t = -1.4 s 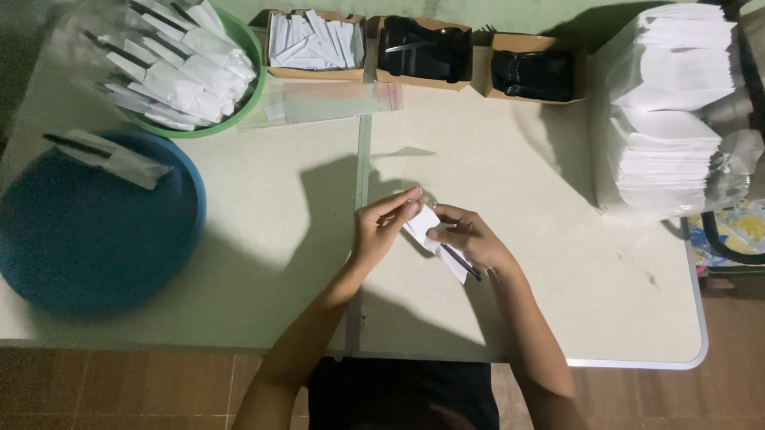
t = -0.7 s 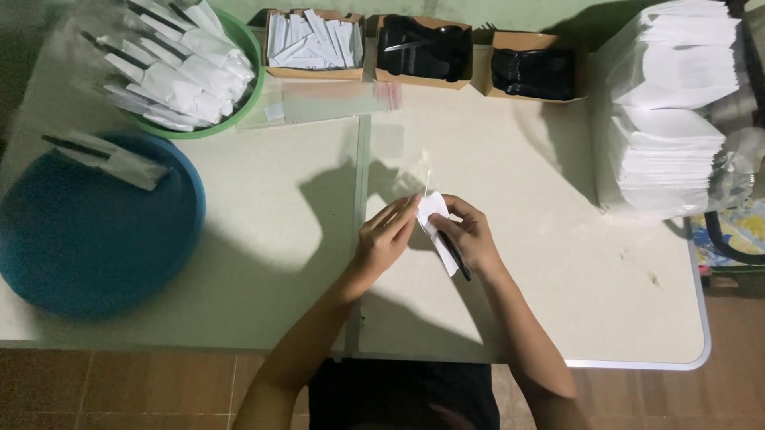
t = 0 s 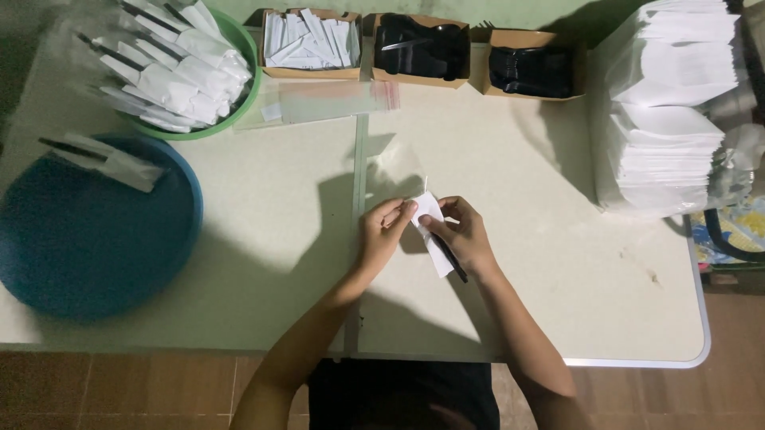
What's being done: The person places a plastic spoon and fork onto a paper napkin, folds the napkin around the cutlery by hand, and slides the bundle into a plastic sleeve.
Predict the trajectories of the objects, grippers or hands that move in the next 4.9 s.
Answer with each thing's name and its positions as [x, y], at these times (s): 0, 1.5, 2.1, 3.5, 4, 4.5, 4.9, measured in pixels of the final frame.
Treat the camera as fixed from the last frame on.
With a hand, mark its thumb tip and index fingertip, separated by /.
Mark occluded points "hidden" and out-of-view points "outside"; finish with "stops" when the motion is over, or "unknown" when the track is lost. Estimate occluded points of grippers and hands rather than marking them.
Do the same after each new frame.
napkin-wrapped black cutlery: [435, 233] [396, 207] [381, 190] [374, 190] [374, 185] [367, 194] [362, 187]
clear plastic sleeve: [404, 170] [354, 178] [352, 166] [365, 182] [370, 182] [367, 194] [365, 190]
left hand: [416, 203]/[415, 200] [383, 177]/[376, 165] [390, 182]/[379, 167] [370, 176]/[366, 167] [384, 185]/[383, 176] [347, 173]/[343, 162] [374, 184]/[368, 170]
right hand: [421, 219]/[431, 209] [420, 220]/[422, 220] [421, 221]/[422, 219] [413, 221]/[429, 220] [411, 220]/[426, 223] stops

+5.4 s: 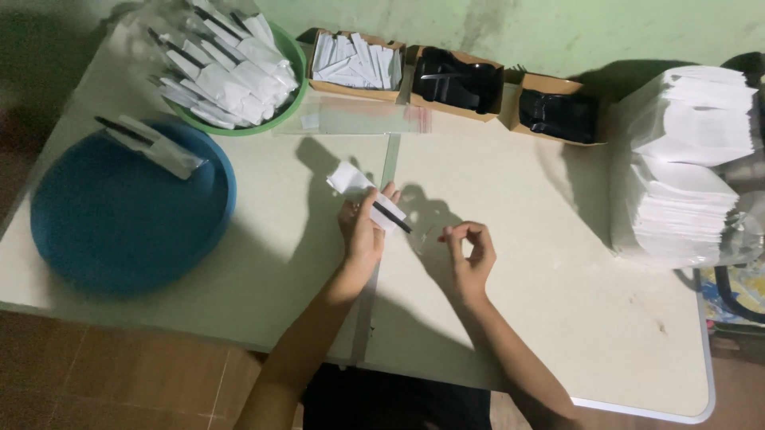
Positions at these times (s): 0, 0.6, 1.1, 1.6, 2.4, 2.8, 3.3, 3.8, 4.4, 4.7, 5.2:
napkin-wrapped black cutlery: [369, 198] [359, 188] [370, 191] [369, 190] [382, 192] [396, 194] [403, 196] [402, 198] [404, 200] [409, 200] [420, 206]
clear plastic sleeve: [377, 204] [366, 194] [375, 196] [375, 196] [388, 199] [399, 199] [407, 202] [407, 204] [408, 206] [412, 207] [423, 213]
paper-wrapped toothpick: hidden hidden hidden [388, 42] [437, 234] [423, 216] [426, 214] [425, 217] [425, 219] [429, 218] [438, 222]
left hand: [376, 186]/[369, 190] [362, 176]/[359, 175] [370, 179]/[369, 181] [369, 182]/[368, 179] [379, 182]/[377, 181] [405, 194]/[397, 180] [418, 205]/[403, 179] [417, 208]/[404, 185] [420, 211]/[407, 189] [419, 211]/[411, 193] [432, 219]/[424, 199]
right hand: [446, 227]/[453, 231] [380, 84]/[388, 85] [370, 78]/[394, 75] [398, 62]/[397, 63] [454, 253]/[453, 250] [433, 236]/[441, 237] [445, 235]/[470, 226] [439, 236]/[454, 228] [430, 242]/[434, 230] [441, 237]/[439, 234] [444, 240]/[445, 246]

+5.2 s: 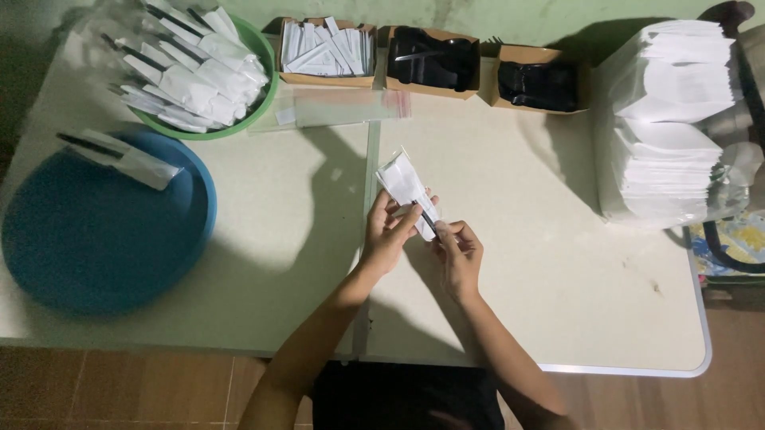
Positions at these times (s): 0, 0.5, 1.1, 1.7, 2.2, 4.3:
napkin-wrapped black cutlery: [410, 195] [398, 194] [397, 197] [432, 191] [435, 200] [154, 159]
clear plastic sleeve: [414, 201] [403, 200] [401, 204] [432, 197] [437, 203] [150, 158]
left hand: [423, 206]/[413, 187] [414, 200]/[400, 181] [404, 192]/[390, 182] [429, 220]/[435, 212] [436, 231]/[444, 223] [168, 142]/[156, 131]
right hand: [437, 226]/[439, 232] [435, 227]/[431, 231] [434, 255]/[423, 236] [451, 217]/[447, 224] [460, 221]/[474, 208] [652, 151]/[658, 139]

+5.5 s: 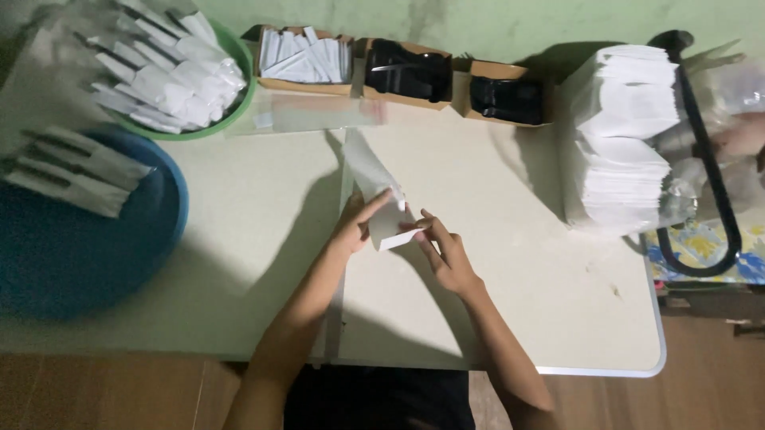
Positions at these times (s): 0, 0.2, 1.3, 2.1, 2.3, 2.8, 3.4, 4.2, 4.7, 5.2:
white paper napkin: [380, 197] [380, 203] [419, 213] [415, 253] [416, 252] [419, 248] [418, 244] [427, 224] [416, 204] [415, 214]
left hand: [391, 187]/[399, 199] [391, 194]/[376, 214] [395, 214]/[392, 208] [396, 217]/[394, 205] [394, 218]/[392, 208] [395, 216]/[396, 211] [392, 214]/[393, 208] [414, 260]/[416, 252] [407, 235]/[405, 231] [398, 231]/[398, 228]
right hand: [419, 233]/[413, 228] [429, 238]/[409, 241] [438, 214]/[438, 206] [441, 213]/[447, 204] [437, 218]/[441, 214] [444, 207]/[442, 209] [402, 233]/[400, 202] [444, 207]/[456, 184] [430, 239]/[429, 230] [443, 231]/[440, 226]

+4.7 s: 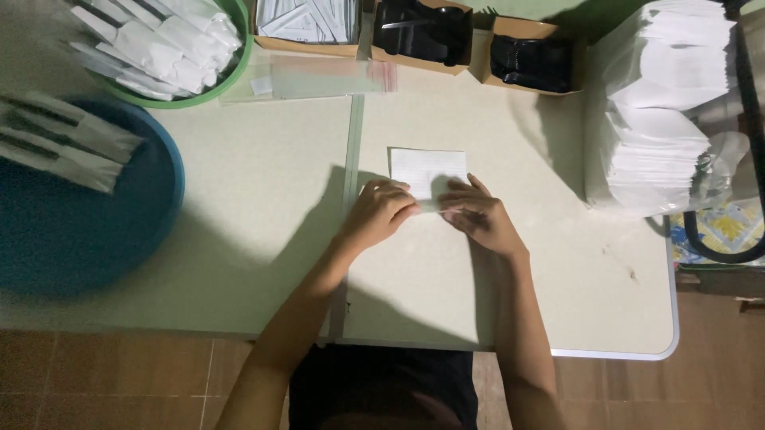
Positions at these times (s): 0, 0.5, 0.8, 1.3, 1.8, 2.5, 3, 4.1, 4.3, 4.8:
white paper napkin: [428, 180] [426, 191] [427, 202] [427, 207] stops
left hand: [417, 213]/[414, 208] [407, 208]/[408, 205] [402, 205]/[393, 204] [395, 189]/[387, 196] [399, 191]/[392, 196] [396, 190]/[388, 200] [406, 199]/[410, 200] [420, 212]/[405, 198] [414, 209]/[404, 198] [393, 212]/[394, 198]
right hand: [442, 218]/[441, 209] [456, 210]/[453, 205] [461, 194]/[454, 194] [453, 189]/[467, 181] [459, 190]/[469, 175] [455, 187]/[467, 171] [456, 187]/[458, 179] [427, 209]/[449, 186] [428, 211]/[452, 183] [454, 216]/[484, 177]

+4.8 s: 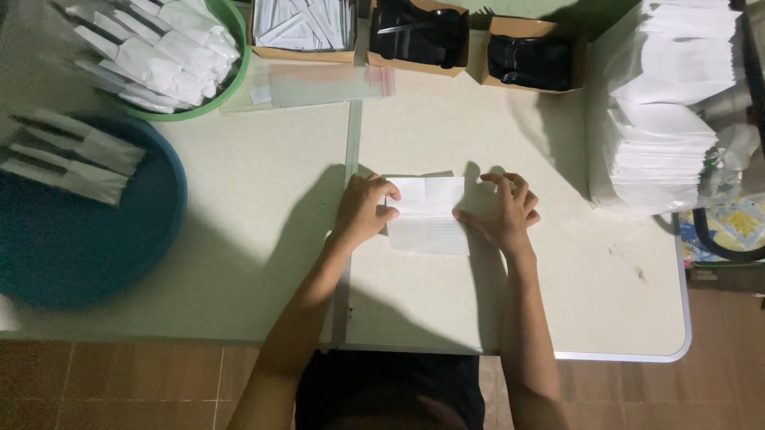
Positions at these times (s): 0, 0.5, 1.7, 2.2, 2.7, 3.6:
white paper napkin: [427, 215] [436, 207] [423, 238] [448, 209] [430, 175] [426, 173]
left hand: [393, 216]/[393, 202] [407, 211]/[405, 189] [414, 211]/[415, 186] [416, 214]/[426, 223] [397, 210]/[398, 210] [401, 195]/[392, 205]
right hand: [454, 219]/[484, 179] [421, 211]/[419, 177] [442, 214]/[442, 193] [446, 229]/[448, 236] [426, 214]/[427, 207] [452, 204]/[457, 197]

